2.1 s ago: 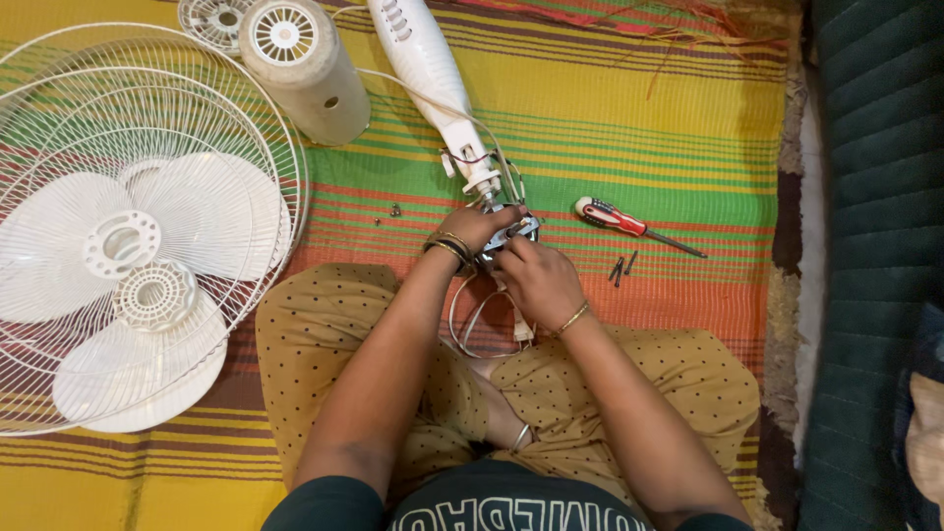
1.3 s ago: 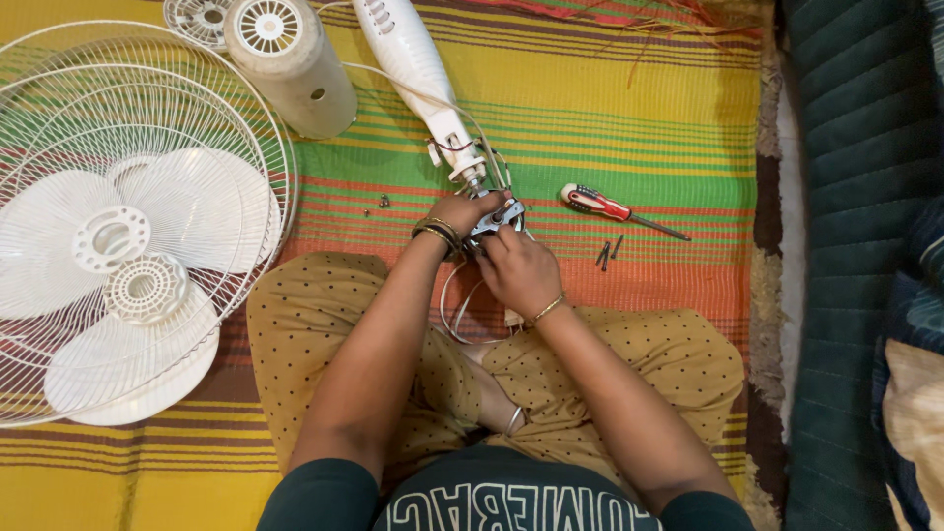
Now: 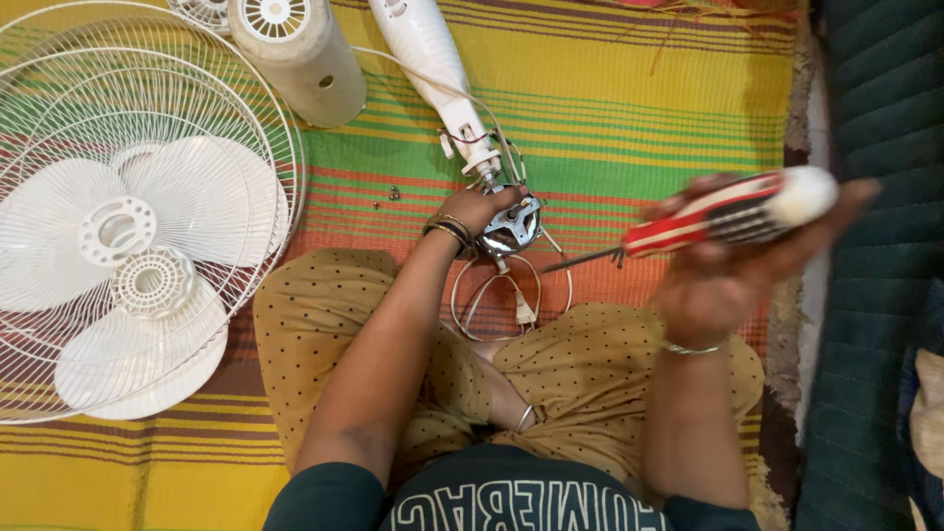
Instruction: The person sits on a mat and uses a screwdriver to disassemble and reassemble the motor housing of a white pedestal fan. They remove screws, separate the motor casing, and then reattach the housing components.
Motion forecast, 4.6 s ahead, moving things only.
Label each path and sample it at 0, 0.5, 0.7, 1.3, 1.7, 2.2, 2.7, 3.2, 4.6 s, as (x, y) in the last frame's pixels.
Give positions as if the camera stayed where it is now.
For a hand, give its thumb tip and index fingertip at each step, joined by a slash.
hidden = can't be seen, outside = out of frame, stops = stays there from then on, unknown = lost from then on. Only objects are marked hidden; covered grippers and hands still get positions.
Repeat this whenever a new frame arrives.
red and white flag-pattern screwdriver: (701, 218) (564, 222) (570, 221) (572, 217) (572, 207) (579, 206) (554, 221) hidden (567, 324)
right hand: (703, 240)/(843, 211) (556, 246)/(632, 201) (563, 248)/(640, 203) (563, 243)/(639, 193) (564, 233)/(639, 179) (570, 233)/(648, 175) (558, 248)/(589, 194) (517, 250)/(558, 210) (567, 341)/(619, 331)

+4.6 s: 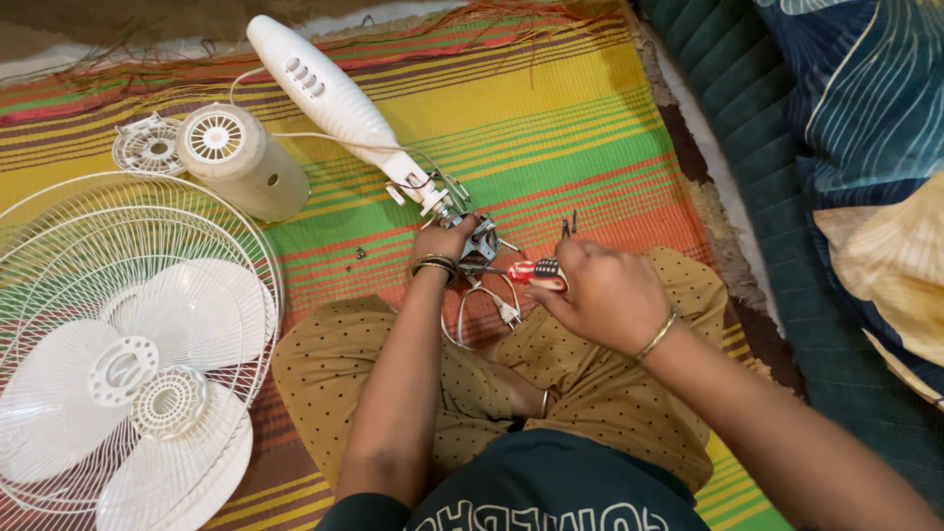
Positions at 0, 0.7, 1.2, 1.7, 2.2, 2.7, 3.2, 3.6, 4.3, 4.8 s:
red and white flag-pattern screwdriver: (528, 273) (535, 283) (552, 282) (530, 269) (546, 264) (536, 283) (545, 292) (618, 145) (597, 167) (588, 179)
metal fan motor on white control column: (476, 240) (480, 240) (481, 243) (486, 241) (486, 243) (488, 245) (479, 247) (460, 245) stops
right hand: (537, 291)/(572, 267) (576, 303)/(553, 281) (564, 290)/(573, 276) (573, 286)/(541, 260) (551, 272)/(559, 227) (570, 302)/(541, 284) (553, 306)/(551, 286) (645, 188)/(670, 157) (598, 197)/(610, 182) (574, 206)/(584, 198)

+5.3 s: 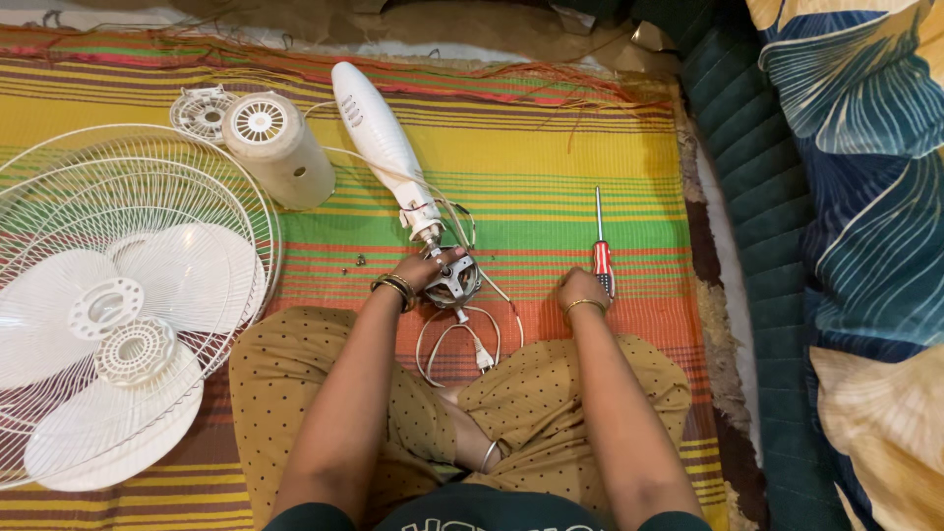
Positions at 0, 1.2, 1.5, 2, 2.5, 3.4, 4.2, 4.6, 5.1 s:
metal fan motor on white control column: (451, 277) (453, 270) (458, 271) (455, 271) (460, 271) (473, 261) (455, 269) (472, 275) (465, 274)
long dark screw: hidden (478, 260) (484, 263) (496, 270) (518, 278) hidden hidden hidden (495, 262)
left hand: (461, 251)/(451, 264) (463, 244)/(451, 263) (467, 246)/(447, 265) (449, 249)/(433, 250) (451, 257)/(448, 256) (474, 258)/(449, 248) (447, 258)/(436, 249) (462, 246)/(457, 250) (475, 250)/(445, 243)
right hand: (560, 285)/(567, 284) (484, 268)/(481, 259) (478, 270)/(490, 268) (507, 262)/(515, 262) (519, 270)/(530, 271) (465, 291)/(476, 291) (533, 283)/(547, 277) (517, 287)/(525, 283) (500, 267)/(502, 258)

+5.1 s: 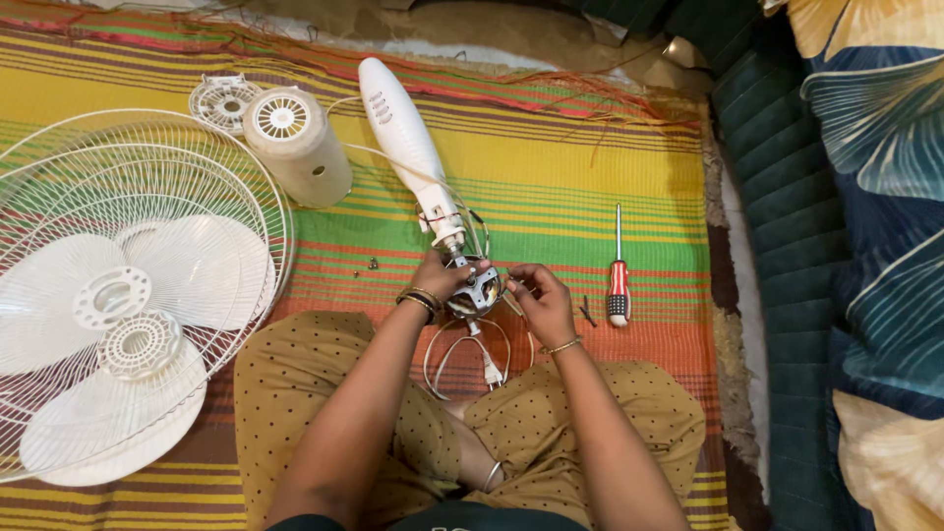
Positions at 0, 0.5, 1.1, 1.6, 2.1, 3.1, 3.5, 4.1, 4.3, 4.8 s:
right hand: (510, 284)/(514, 275) (508, 288)/(509, 281) (495, 279)/(511, 285) (493, 284)/(511, 290) (496, 286)/(514, 291) (498, 290)/(512, 288) (494, 290)/(509, 288) stops

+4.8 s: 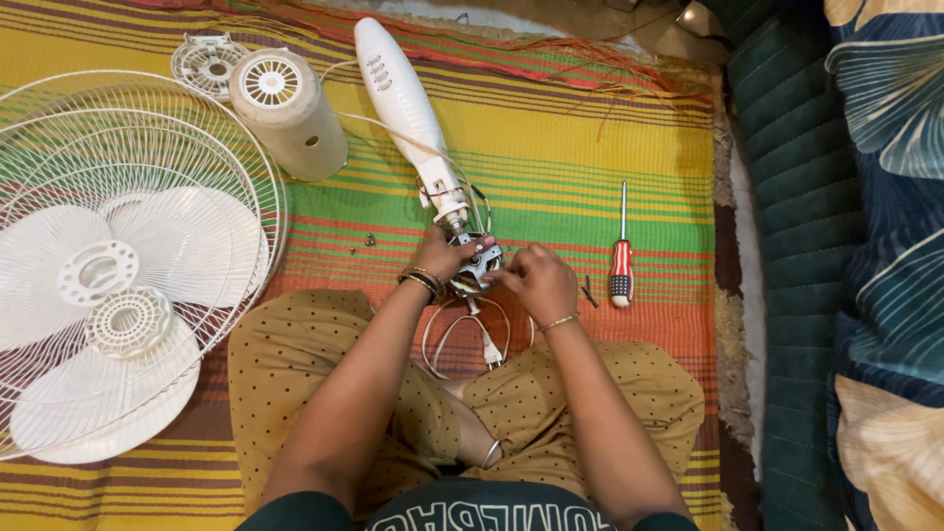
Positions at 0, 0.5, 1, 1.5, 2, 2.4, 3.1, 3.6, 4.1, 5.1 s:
metal fan motor on white control column: (475, 264) (477, 264) (478, 263) (486, 261) (495, 253) stops
right hand: (495, 276)/(516, 268) (500, 279)/(509, 264) (509, 273)/(513, 265) (512, 260)/(526, 259) (522, 254)/(535, 260) (526, 255)/(538, 256) (526, 251)/(539, 260) (524, 251)/(541, 256) (531, 262)/(535, 262) (528, 265)/(537, 266)

